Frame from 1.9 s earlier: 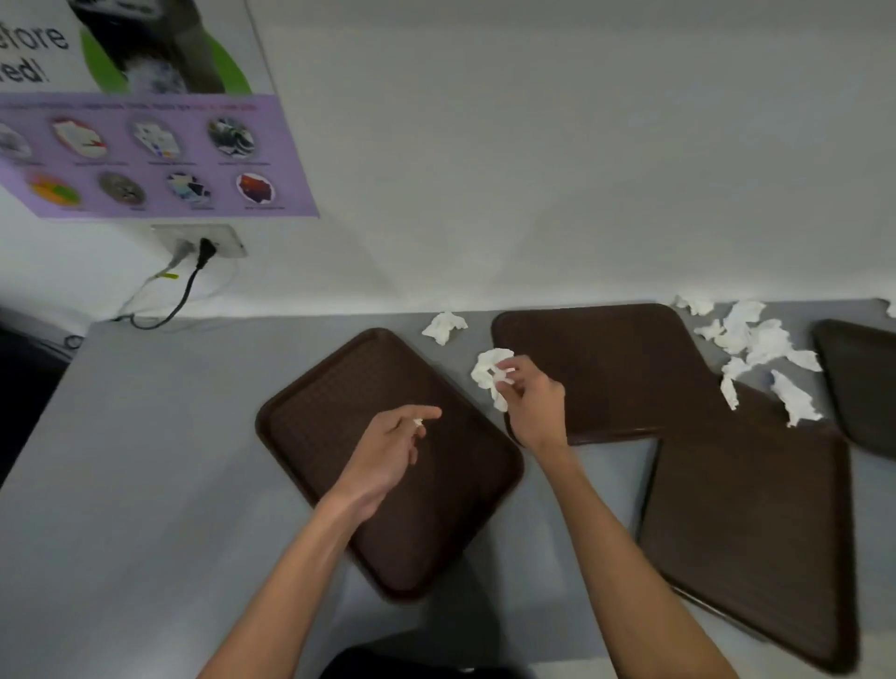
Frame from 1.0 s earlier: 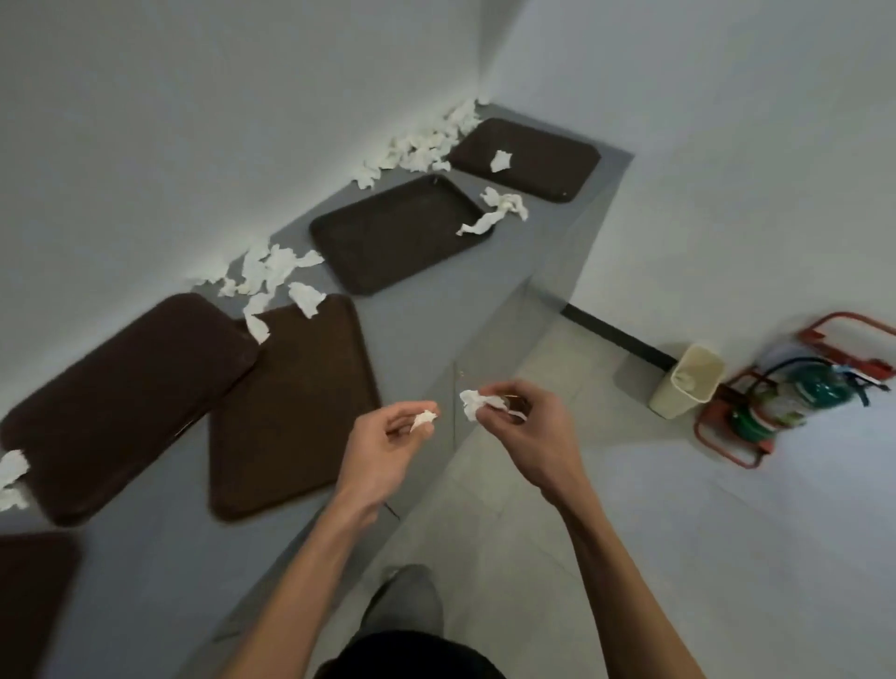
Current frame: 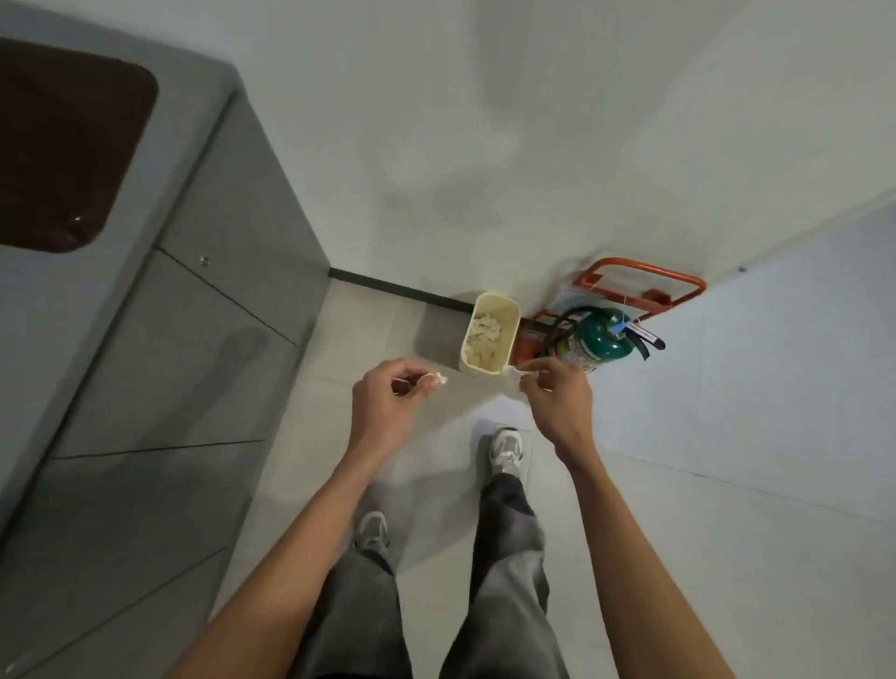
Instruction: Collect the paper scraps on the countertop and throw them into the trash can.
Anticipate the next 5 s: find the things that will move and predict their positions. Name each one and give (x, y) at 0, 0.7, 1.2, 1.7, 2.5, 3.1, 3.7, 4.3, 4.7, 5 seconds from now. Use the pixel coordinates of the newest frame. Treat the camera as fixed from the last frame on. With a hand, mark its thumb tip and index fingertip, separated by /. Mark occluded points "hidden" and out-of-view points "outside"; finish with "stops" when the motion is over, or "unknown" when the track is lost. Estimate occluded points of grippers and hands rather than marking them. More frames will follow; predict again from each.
tiny white paper scrap: (438, 378) (479, 333) hidden hidden hidden hidden hidden hidden hidden hidden
left hand: (440, 381)/(434, 377) (483, 347)/(490, 346) (451, 341)/(440, 323) outside unknown
right hand: (522, 378)/(518, 370) (498, 328)/(493, 328) (484, 325)/(477, 309) (308, 660)/(275, 603) unknown

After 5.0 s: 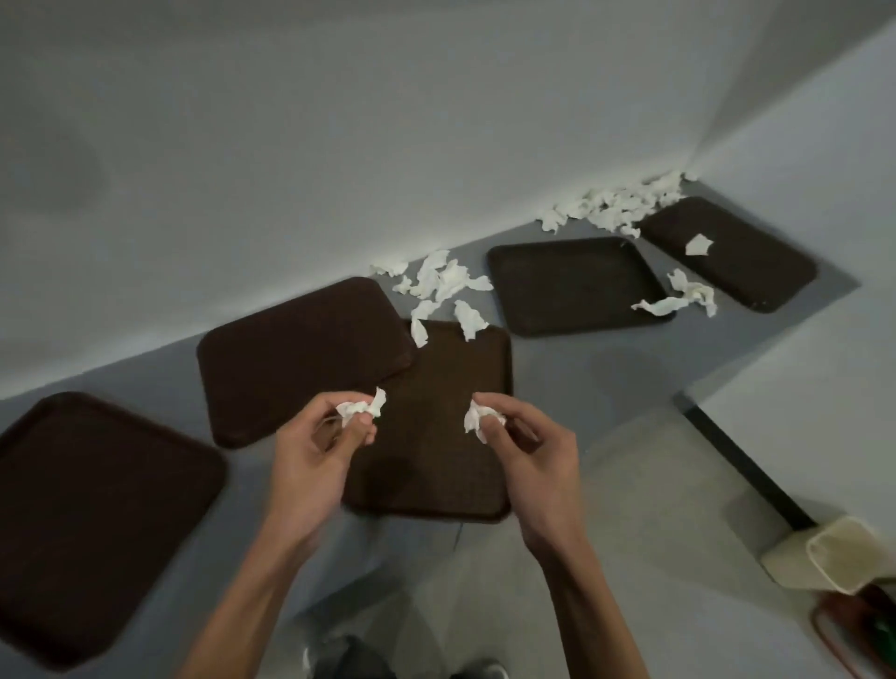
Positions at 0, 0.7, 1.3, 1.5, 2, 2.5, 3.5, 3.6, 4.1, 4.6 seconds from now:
crumpled white paper scrap: (361, 407) (800, 432) outside outside outside hidden hidden hidden hidden hidden
crumpled white paper scrap: (480, 419) outside outside outside outside hidden hidden hidden hidden hidden
left hand: (369, 419)/(373, 407) (809, 428)/(832, 432) outside outside outside (848, 559)/(839, 557) outside outside (883, 552)/(856, 518) (601, 506)/(595, 482)
right hand: (488, 419)/(482, 401) outside outside outside outside (857, 547)/(848, 542) outside outside outside (690, 417)/(673, 399)

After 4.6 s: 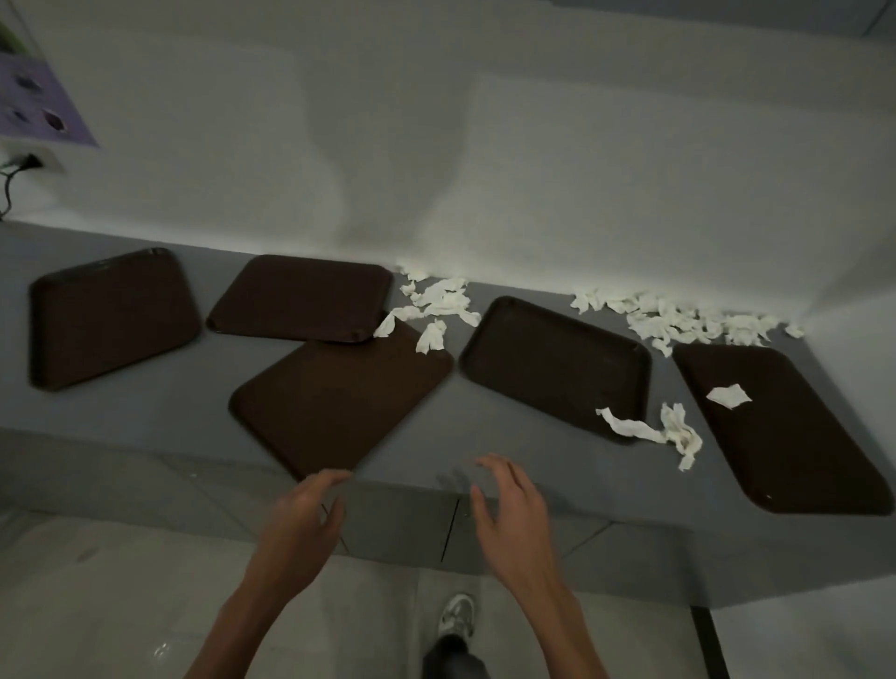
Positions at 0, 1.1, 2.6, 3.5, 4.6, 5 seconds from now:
long white paper scrap: (392, 319) (388, 325) (719, 654) outside hidden hidden
wide white paper scrap: (431, 336) (431, 316) outside hidden hidden hidden
left hand: (339, 503)/(350, 481) (380, 308)/(413, 293) (740, 592)/(718, 593) outside outside outside
right hand: (476, 490)/(475, 465) (426, 319)/(425, 312) outside outside outside outside

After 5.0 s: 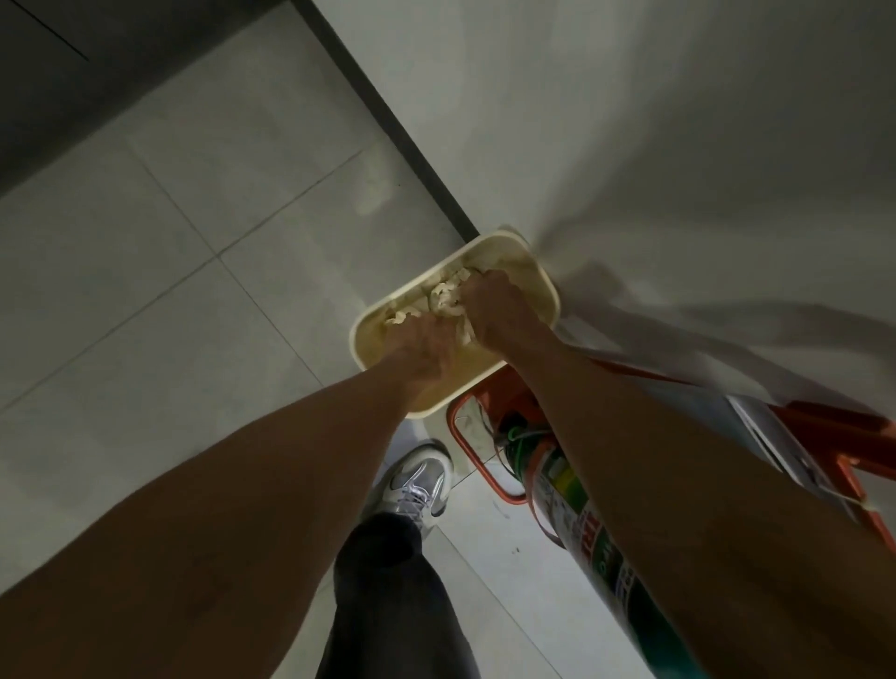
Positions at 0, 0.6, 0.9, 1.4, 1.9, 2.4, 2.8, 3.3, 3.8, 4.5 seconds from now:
left hand: (438, 340)/(435, 337) (63, 364)/(109, 206) unknown
right hand: (478, 301)/(474, 291) (335, 246)/(334, 154) unknown

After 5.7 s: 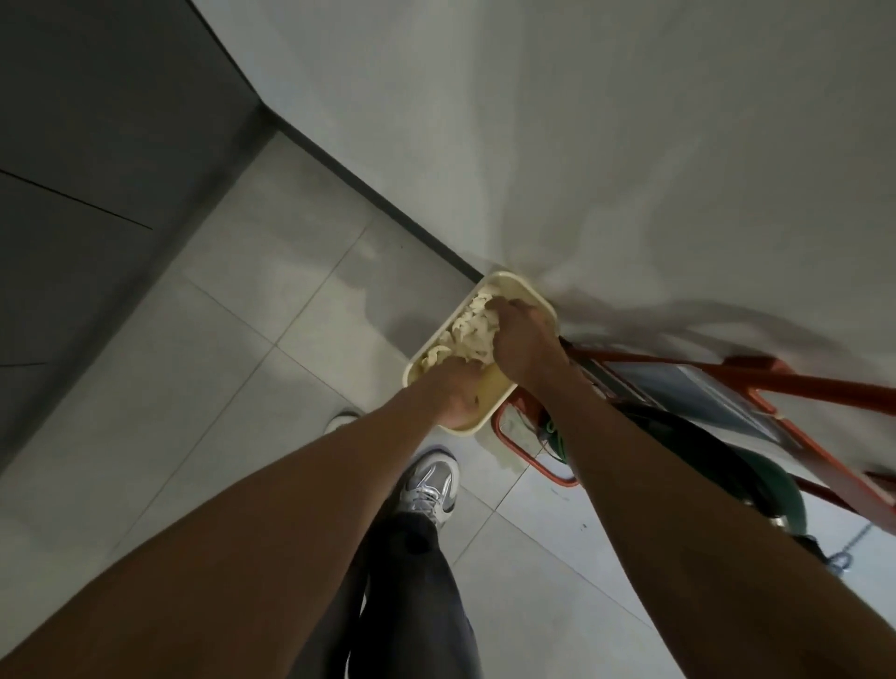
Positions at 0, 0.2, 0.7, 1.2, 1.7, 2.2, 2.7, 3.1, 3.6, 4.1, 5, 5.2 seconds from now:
left hand: (473, 393)/(474, 374) (452, 380)/(457, 350) unknown
right hand: (508, 333)/(496, 311) (512, 318)/(492, 280) unknown

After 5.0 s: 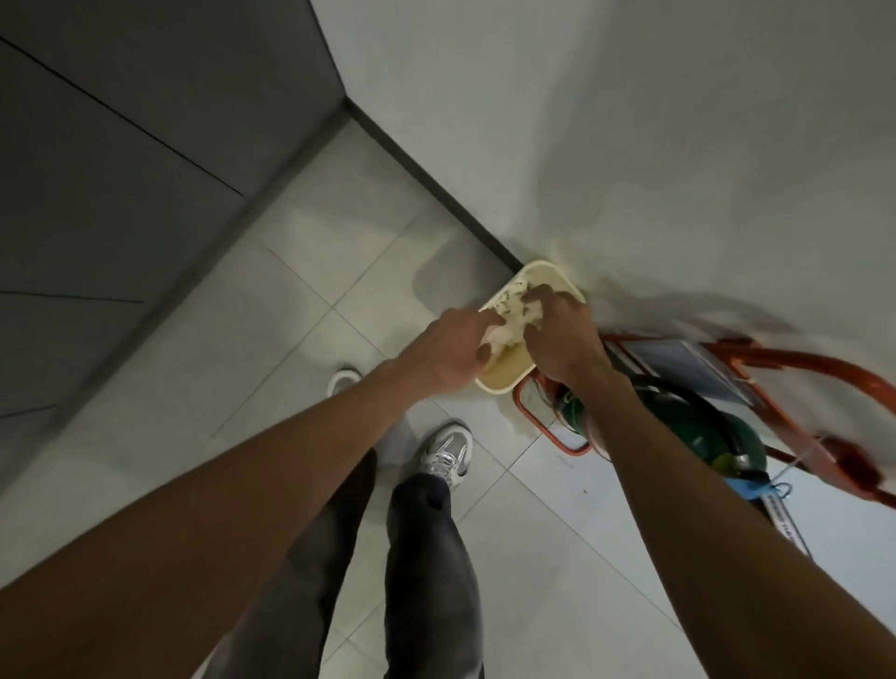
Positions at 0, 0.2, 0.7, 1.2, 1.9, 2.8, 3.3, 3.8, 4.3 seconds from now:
left hand: (487, 347)/(500, 318) (392, 338)/(420, 279) unknown
right hand: (537, 329)/(529, 303) (520, 321)/(511, 280) unknown

